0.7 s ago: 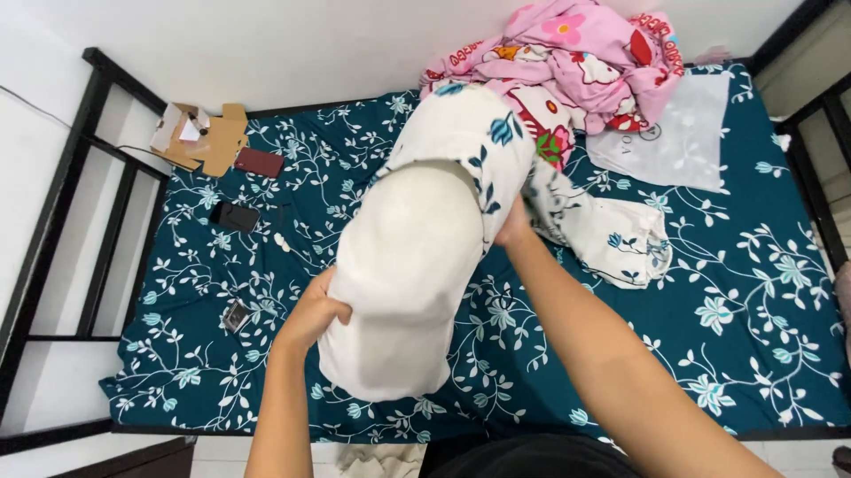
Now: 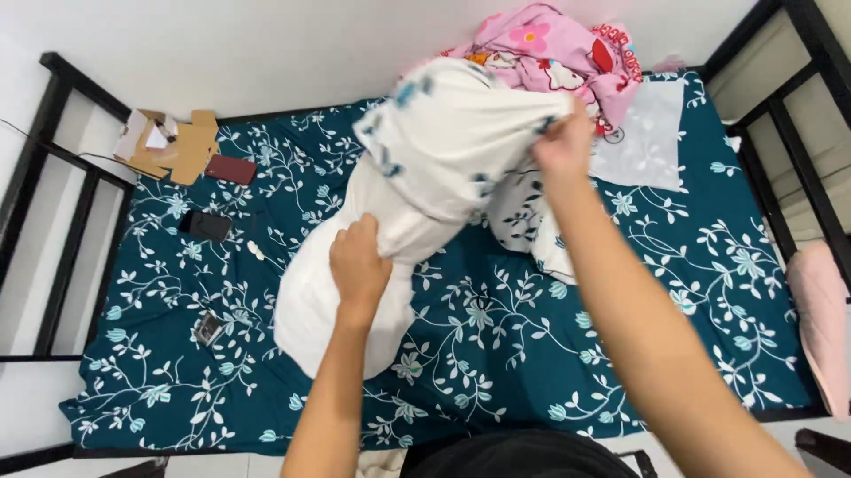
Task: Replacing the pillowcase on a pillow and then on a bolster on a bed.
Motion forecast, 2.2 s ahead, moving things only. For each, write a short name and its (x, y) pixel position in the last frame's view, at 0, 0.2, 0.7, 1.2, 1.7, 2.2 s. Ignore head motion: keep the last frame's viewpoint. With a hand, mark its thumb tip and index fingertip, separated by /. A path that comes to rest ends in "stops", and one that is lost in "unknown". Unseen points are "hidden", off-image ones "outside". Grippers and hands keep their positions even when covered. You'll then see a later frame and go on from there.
white bolster: (392, 232) (386, 256) (338, 245) (311, 159) (382, 253) (382, 253)
white floral bolster cover: (459, 133) (513, 145) (569, 169) (567, 188) stops
left hand: (375, 253)/(372, 228) (364, 277)/(370, 249) (336, 253)/(331, 239) (227, 149)/(179, 105) (242, 339)/(252, 346) (337, 312)/(327, 292)
right hand: (571, 90)/(565, 97) (642, 65)/(644, 81) (538, 202)/(543, 196) (501, 277)/(455, 283) (487, 345)/(488, 352) (399, 292)/(409, 267)

